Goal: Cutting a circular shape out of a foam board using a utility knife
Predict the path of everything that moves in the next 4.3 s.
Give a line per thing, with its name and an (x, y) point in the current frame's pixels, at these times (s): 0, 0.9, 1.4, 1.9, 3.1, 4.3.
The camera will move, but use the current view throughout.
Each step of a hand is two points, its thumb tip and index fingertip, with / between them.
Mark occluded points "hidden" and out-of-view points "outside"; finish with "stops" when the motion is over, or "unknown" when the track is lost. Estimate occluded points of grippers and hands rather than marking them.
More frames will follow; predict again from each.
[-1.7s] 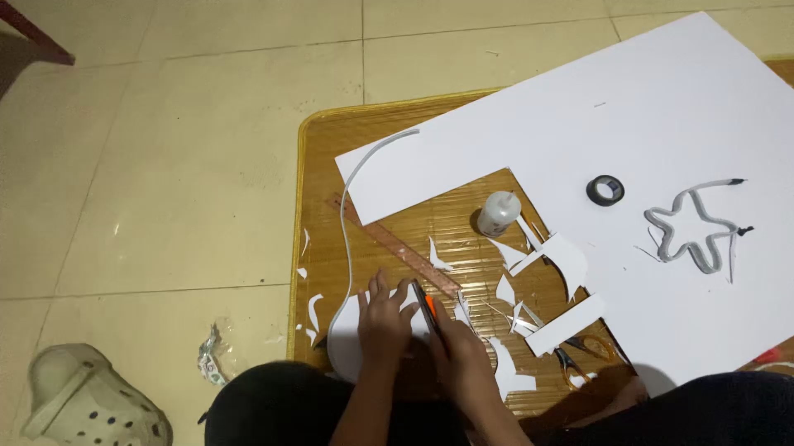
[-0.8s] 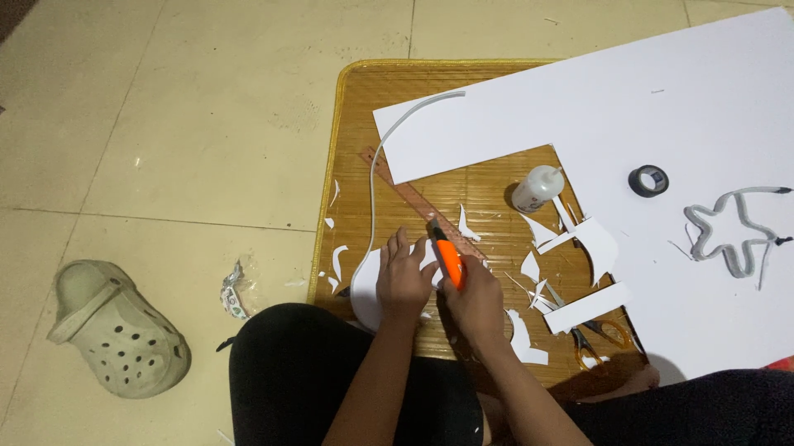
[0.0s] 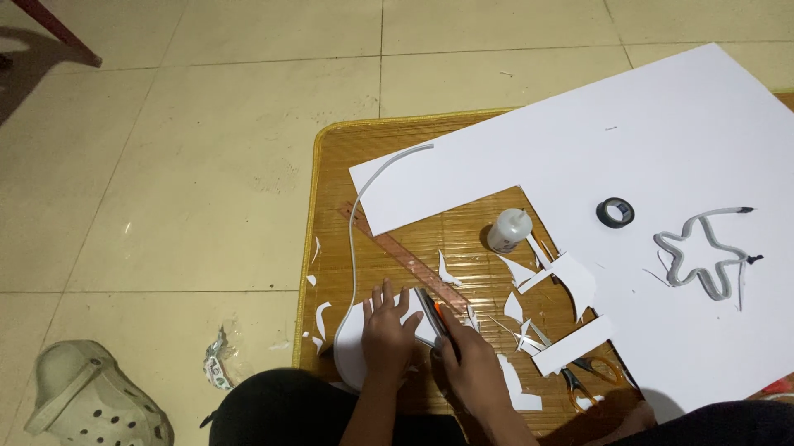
orange utility knife: (438, 321) (445, 330) (445, 333) (447, 336) (453, 344) (456, 337)
right hand: (445, 345)/(443, 312) (446, 354)/(441, 316) (450, 356)/(442, 320) (455, 355)/(441, 321) stops

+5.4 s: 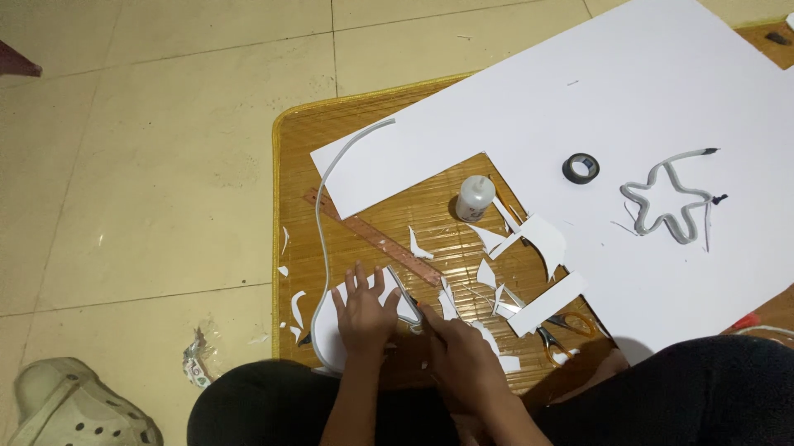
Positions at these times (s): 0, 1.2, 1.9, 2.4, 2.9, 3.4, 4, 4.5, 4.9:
orange utility knife: (431, 328) (445, 348) (511, 345) (511, 345) (511, 345) (511, 345) (511, 345) (477, 349) (461, 315)
rounded white foam cutout edged with grey strip: (350, 318) (350, 317) (346, 330) (345, 333) (347, 334) (346, 334) (347, 332) (343, 328) (349, 324)
left hand: (398, 293)/(379, 273) (397, 291)/(378, 272) (390, 298)/(389, 291) (389, 289)/(384, 295) (393, 291)/(389, 294) (392, 290)/(389, 294) (394, 290)/(388, 295) (378, 282)/(374, 283) (409, 316)/(387, 283)
right hand: (433, 337)/(422, 310) (454, 368)/(443, 337) (423, 311)/(419, 298) (409, 323)/(408, 323) (414, 319)/(410, 320) (432, 304)/(427, 298) (415, 308)/(411, 314) (484, 350)/(478, 330) (446, 328)/(456, 324)

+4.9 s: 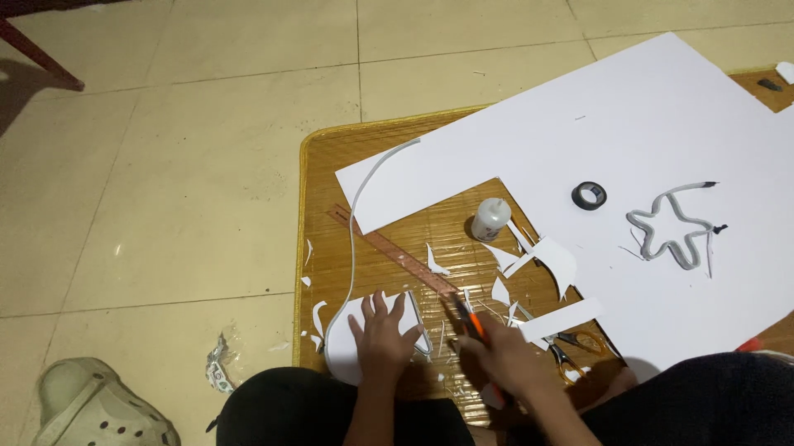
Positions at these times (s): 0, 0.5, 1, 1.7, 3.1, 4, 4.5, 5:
orange utility knife: (475, 326) (445, 345) (442, 346) (437, 346) (443, 353) (489, 337) stops
right hand: (460, 339)/(469, 337) (445, 367)/(441, 326) (440, 361)/(434, 329) (438, 372)/(435, 333) (444, 374)/(434, 336) (436, 326)/(432, 314) (432, 326)/(423, 332) (428, 329)/(421, 330)

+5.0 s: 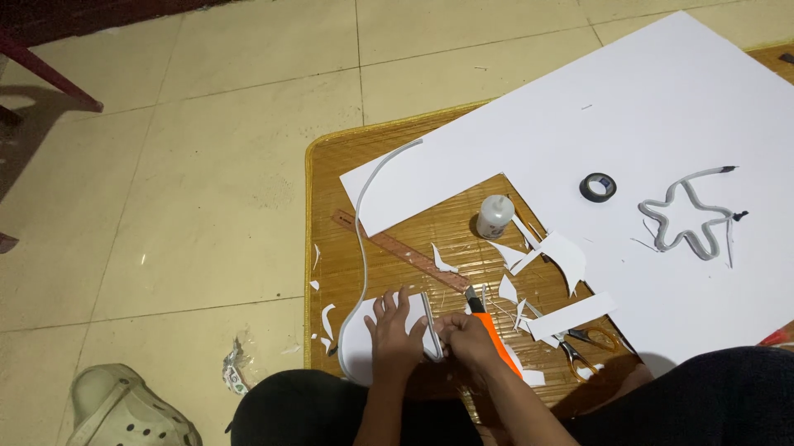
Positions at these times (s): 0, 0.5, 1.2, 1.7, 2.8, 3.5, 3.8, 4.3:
orange utility knife: (493, 336) (493, 336) (474, 340) (465, 344) (461, 340) (463, 339) (461, 339) (459, 344)
right hand: (442, 330)/(435, 331) (456, 315)/(454, 308) (476, 356)/(470, 337) (464, 370)/(465, 341) (460, 367)/(460, 334) (465, 364)/(461, 333) (461, 364)/(456, 333) (455, 367)/(458, 336)

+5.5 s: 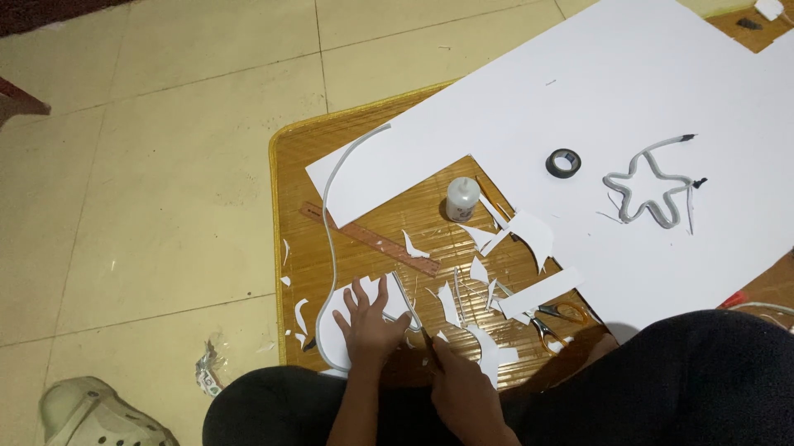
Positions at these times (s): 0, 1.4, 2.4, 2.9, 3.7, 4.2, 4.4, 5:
orange utility knife: (433, 351) (460, 320) stops
left hand: (408, 319)/(383, 278) (396, 309)/(370, 274) (399, 311)/(378, 278) (401, 312)/(380, 278) (400, 313)/(380, 277) (400, 309)/(379, 278) (400, 310)/(379, 277) (382, 349)/(381, 332)
right hand: (437, 373)/(437, 345) (418, 319)/(410, 325) (426, 315)/(418, 330) (424, 319)/(416, 330) (423, 320)/(414, 329) (419, 317)/(411, 324) (422, 317)/(414, 325) (428, 326)/(425, 335)

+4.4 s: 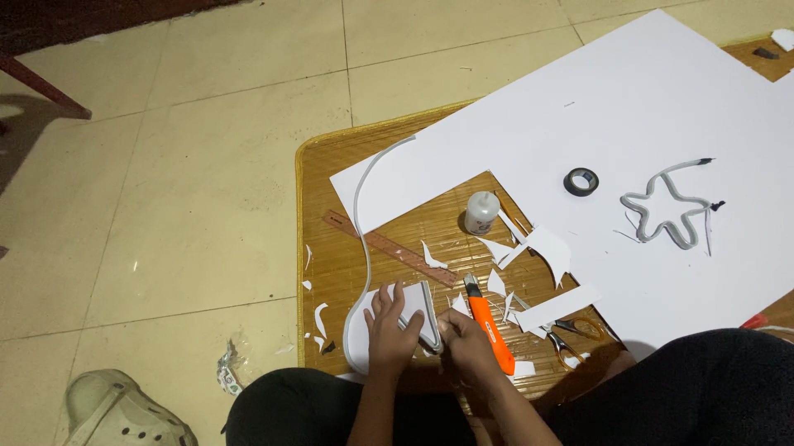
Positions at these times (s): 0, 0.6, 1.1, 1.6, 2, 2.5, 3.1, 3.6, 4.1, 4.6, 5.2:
rounded white foam cutout edged with grey strip: (381, 326) (389, 328) (384, 327) (381, 323) (377, 320) (374, 316) (376, 314) (380, 311) (383, 310) (384, 310) (387, 316)
left hand: (420, 316)/(400, 283) (404, 353)/(403, 336) (422, 383)/(428, 378) (420, 336)/(432, 339) (415, 332)/(425, 337) (422, 331)/(432, 337) (425, 330)/(435, 336) (428, 333)/(437, 336) stops
right hand: (442, 324)/(434, 332) (448, 334)/(445, 342) (444, 337)/(439, 346) (438, 324)/(430, 338) (450, 332)/(444, 322) (444, 330)/(434, 327) (456, 322)/(438, 317) (462, 309)/(455, 303) (463, 305)/(460, 291) (466, 301)/(454, 295) (472, 295)/(465, 279)

